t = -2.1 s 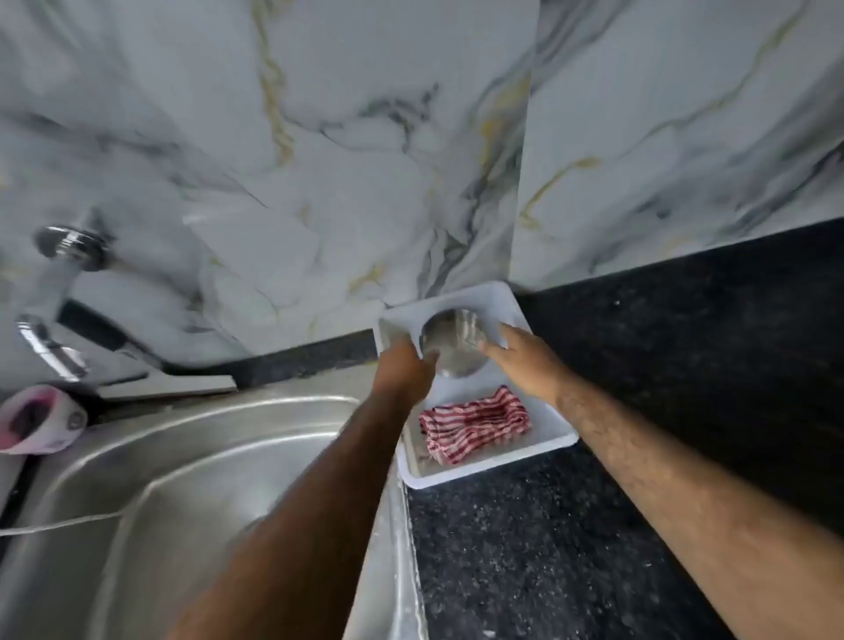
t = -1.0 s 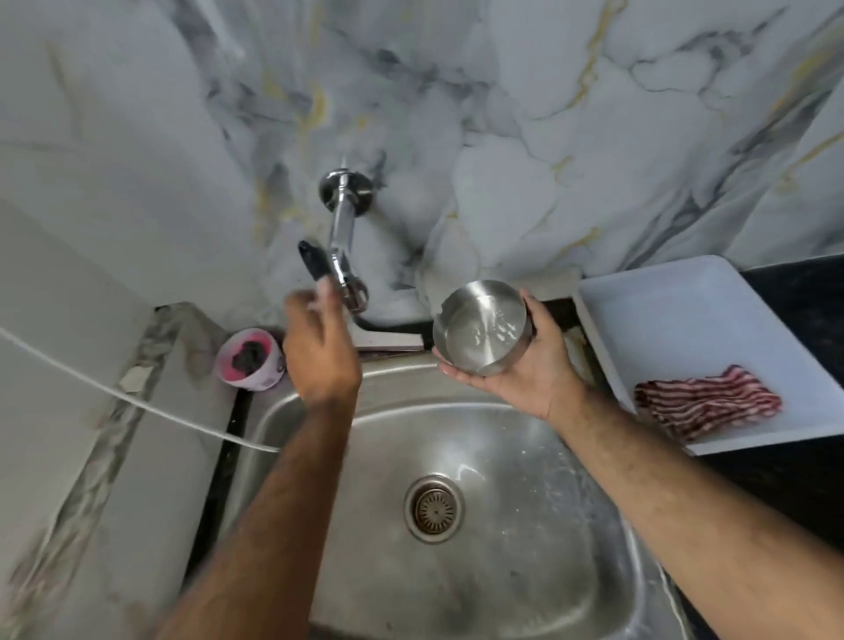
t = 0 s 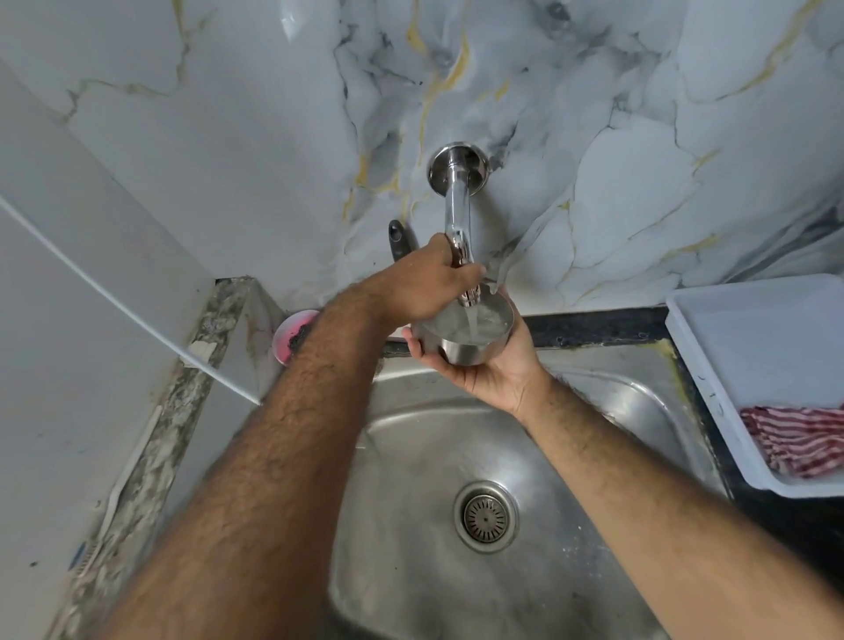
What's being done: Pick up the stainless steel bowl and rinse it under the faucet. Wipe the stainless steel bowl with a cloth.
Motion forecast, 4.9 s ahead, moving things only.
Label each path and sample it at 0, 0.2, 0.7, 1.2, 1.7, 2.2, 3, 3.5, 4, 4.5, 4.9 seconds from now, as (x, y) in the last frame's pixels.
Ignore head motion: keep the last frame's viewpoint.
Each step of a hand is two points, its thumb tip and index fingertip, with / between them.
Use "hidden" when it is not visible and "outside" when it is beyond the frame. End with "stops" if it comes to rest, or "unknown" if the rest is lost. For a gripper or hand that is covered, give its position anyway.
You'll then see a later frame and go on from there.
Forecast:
stainless steel bowl: (466, 326) (462, 330) (473, 409) (529, 433) outside outside (811, 345) (608, 346) (609, 358) (648, 333) (635, 344)
red and white striped cloth: (796, 438) (796, 438) (796, 438) (796, 438) (796, 438) outside (741, 352) (625, 442) (573, 419) (642, 365) (601, 413)
left hand: (486, 263)/(459, 267) (490, 260)/(456, 271) (488, 256)/(439, 273) (494, 258)/(445, 274) (748, 413)/(737, 424) (840, 443)/(842, 403) (750, 365)/(769, 364) (617, 383)/(629, 384) (579, 392)/(599, 387) (640, 357)/(667, 347) (611, 391)/(632, 396)
right hand: (488, 281)/(411, 320) (487, 279)/(410, 317) (453, 375)/(438, 365) (512, 469)/(503, 404) outside/(791, 292) outside (830, 318)/(778, 253) (599, 330)/(555, 274) (615, 310)/(564, 298) (670, 272)/(597, 294) (654, 285)/(588, 299)

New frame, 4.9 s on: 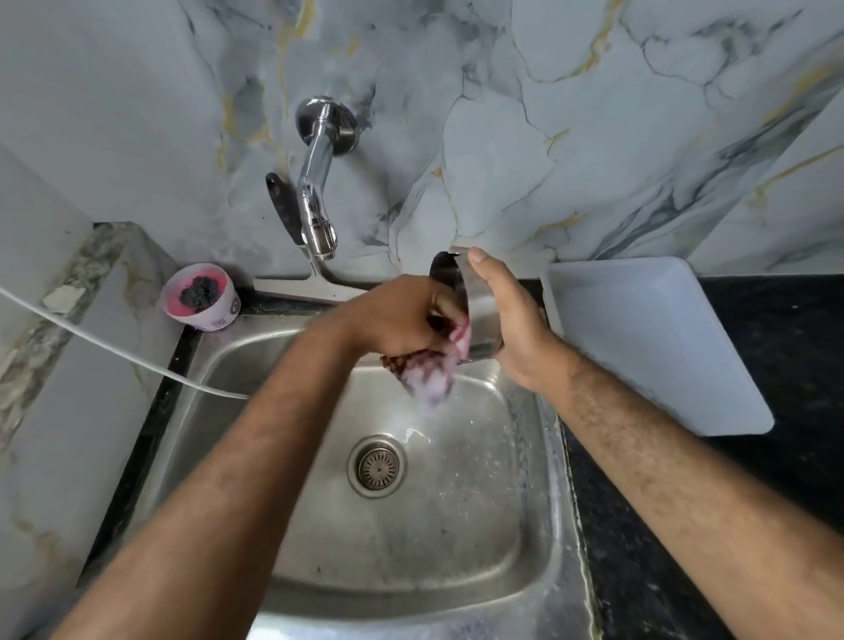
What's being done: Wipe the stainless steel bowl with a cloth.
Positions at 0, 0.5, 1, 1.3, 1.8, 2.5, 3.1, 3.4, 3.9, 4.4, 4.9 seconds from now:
stainless steel bowl: (470, 303) (473, 304) (487, 303) (470, 339) (470, 369) (473, 343) (444, 345) (435, 347) (431, 343) (492, 329) (633, 305)
red and white striped cloth: (433, 363) (434, 371) (443, 298) (445, 288) (481, 317) (422, 282) (400, 295) (372, 302) (391, 300) (462, 324) (500, 328)
left hand: (444, 344)/(455, 348) (459, 349)/(461, 348) (440, 269)/(442, 275) (447, 256)/(454, 270) (485, 293)/(475, 298) (421, 297)/(422, 299) (399, 336)/(423, 319) (386, 328)/(415, 311) (425, 342)/(422, 304) (485, 320)/(491, 305) (486, 316)/(493, 294)
right hand: (477, 249)/(441, 262) (479, 244)/(440, 263) (512, 265)/(447, 285) (474, 279)/(479, 328) (483, 301)/(454, 318) (510, 295)/(489, 307) (499, 297)/(458, 315) (500, 290)/(482, 293) (407, 338)/(420, 304) (482, 299)/(445, 306) (685, 271)/(620, 281)

